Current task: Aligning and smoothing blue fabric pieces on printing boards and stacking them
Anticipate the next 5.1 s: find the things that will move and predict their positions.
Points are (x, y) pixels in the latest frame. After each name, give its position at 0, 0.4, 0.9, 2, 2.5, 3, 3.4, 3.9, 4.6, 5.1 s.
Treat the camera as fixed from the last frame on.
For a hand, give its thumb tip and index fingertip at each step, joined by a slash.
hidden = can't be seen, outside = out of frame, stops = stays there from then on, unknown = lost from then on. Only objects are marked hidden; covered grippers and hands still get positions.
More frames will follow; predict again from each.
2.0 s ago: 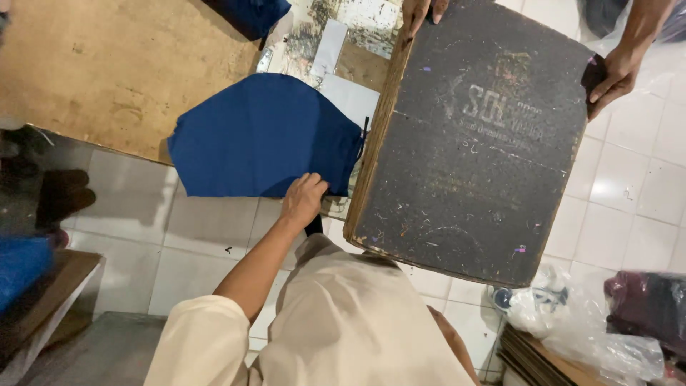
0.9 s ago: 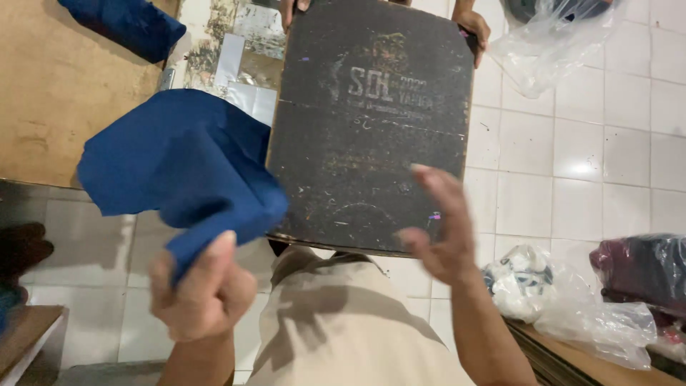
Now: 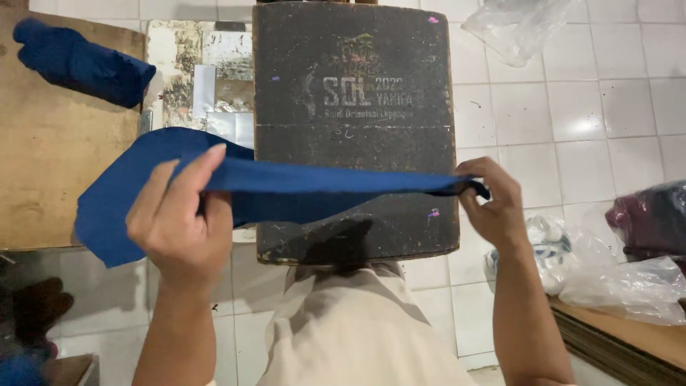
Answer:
blue fabric sleeve piece: (322, 188) (367, 29) (356, 4) (353, 28) (353, 37) (360, 36) (359, 37) (361, 45) (356, 45) (356, 31)
left hand: (204, 169)/(220, 149) (257, 0)/(268, 4) (278, 63)/(278, 53) (278, 77)/(265, 62) (280, 96)/(280, 93) (283, 98)/(284, 96) (281, 101)/(281, 99) (283, 106)/(281, 104) (279, 106)/(278, 105) (358, 113)/(357, 87)
right hand: (468, 185)/(455, 175) (495, 36)/(485, 27) (441, 63)/(442, 56) (434, 102)/(446, 100) (440, 103)/(446, 101) (441, 109)/(442, 105) (443, 117)/(444, 111) (442, 126)/(443, 122) (441, 123)/(443, 118) (374, 123)/(373, 90)

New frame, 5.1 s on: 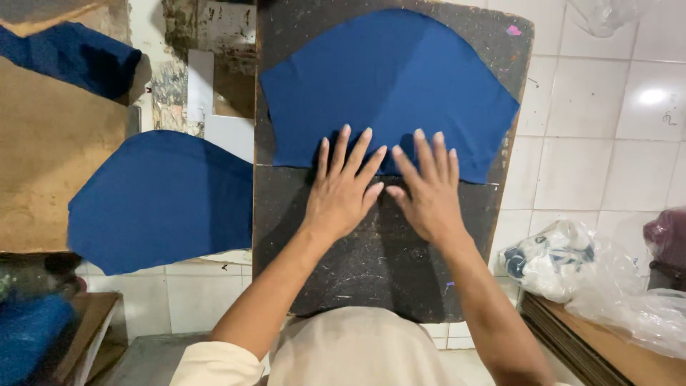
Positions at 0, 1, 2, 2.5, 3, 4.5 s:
blue fabric sleeve piece: (388, 96) (401, 90) (374, 176) (374, 176) hidden hidden
blue fabric sleeve piece: (161, 200) (161, 200) (161, 200) (161, 200) (156, 204) (37, 349)
left hand: (378, 181)/(382, 147) (367, 116)/(350, 70) (223, 339)/(207, 320) (272, 333)/(273, 333) (229, 261)/(221, 251) outside
right hand: (397, 184)/(402, 149) (441, 126)/(487, 94) (338, 341)/(334, 313) (382, 337)/(376, 326) (387, 319)/(394, 309) (526, 334)/(532, 319)

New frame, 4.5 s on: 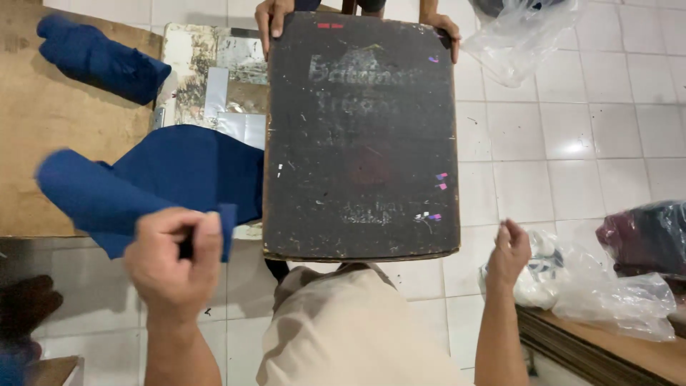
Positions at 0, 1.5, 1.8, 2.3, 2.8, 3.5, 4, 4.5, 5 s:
blue fabric sleeve piece: (118, 204) (377, 57) outside (364, 64) (359, 73) (363, 61) (362, 64) (361, 70) (362, 72)
left hand: (207, 219)/(195, 221) (281, 5)/(282, 6) outside (291, 76)/(282, 68) (278, 50)/(269, 51) (296, 99)/(295, 92) (290, 108)/(291, 104) (291, 112)/(292, 108) (290, 114)/(292, 109)
right hand: (501, 231)/(503, 221) (498, 43)/(506, 66) (513, 27)/(491, 34) (442, 81)/(451, 78) (443, 71)/(448, 66) (434, 104)/(444, 102) (443, 111)/(444, 108) (442, 119)/(444, 117) (441, 127)/(442, 126)

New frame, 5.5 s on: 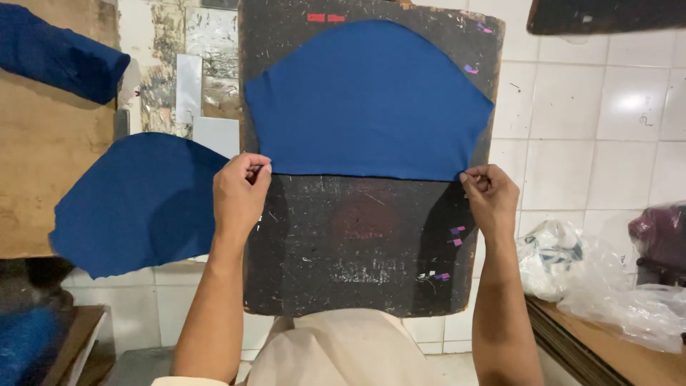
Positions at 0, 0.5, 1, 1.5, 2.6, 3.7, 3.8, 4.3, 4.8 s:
left hand: (266, 169)/(269, 163) (278, 169)/(274, 165) (341, 150)/(302, 114) (285, 120)/(233, 94) (273, 179)/(247, 149) (242, 297)/(240, 300) (216, 291)/(217, 292) (212, 251)/(215, 254) (220, 244)/(207, 252)
right hand: (464, 177)/(469, 172) (462, 177)/(467, 171) (391, 194)/(396, 157) (389, 200)/(392, 162) (305, 269)/(291, 232) (392, 346)/(392, 337) (402, 344)/(404, 336) (351, 324)/(353, 313) (352, 331)/(355, 327)

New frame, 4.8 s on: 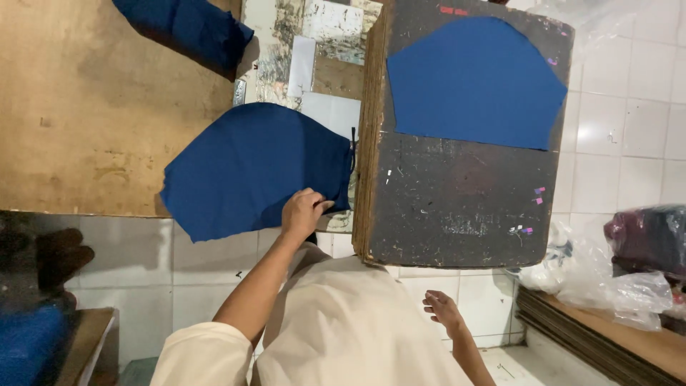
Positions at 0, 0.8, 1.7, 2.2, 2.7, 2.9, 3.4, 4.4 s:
blue fabric sleeve piece: (255, 172) hidden outside (396, 354) (438, 303) (467, 274) (497, 229) (533, 198)
right hand: (428, 292)/(425, 292) (459, 311)/(452, 310) outside (508, 354)/(502, 352) (567, 309)/(558, 302) (574, 283)/(564, 276) (543, 223)/(536, 229) (642, 201)/(629, 196)

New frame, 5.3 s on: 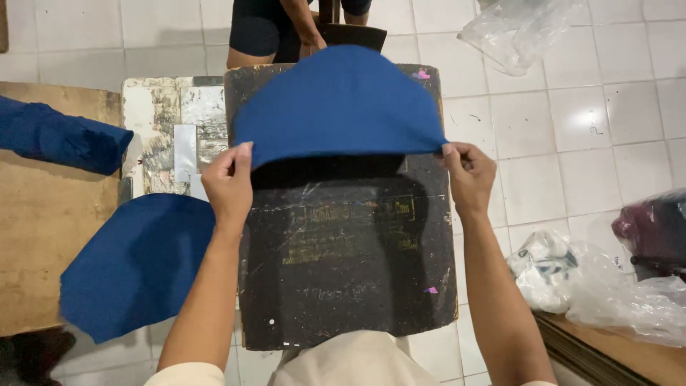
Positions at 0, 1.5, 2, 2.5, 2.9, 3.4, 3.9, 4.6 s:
blue fabric sleeve piece: (341, 109) (332, 123) (334, 131) (334, 134) (336, 139) (335, 142) (337, 140) (334, 136)
left hand: (240, 151)/(251, 150) (252, 176)/(248, 164) (250, 186)/(250, 182) (255, 191)/(256, 188) (256, 196)/(257, 193) (256, 200)/(256, 198) (253, 200)/(252, 198) (355, 238)/(358, 198)
right hand: (445, 146)/(443, 147) (424, 166)/(430, 168) (427, 179)/(429, 174) (433, 183)/(435, 176) (433, 188)/(435, 183) (433, 193)/(435, 189) (433, 194)/(436, 190) (362, 230)/(354, 191)

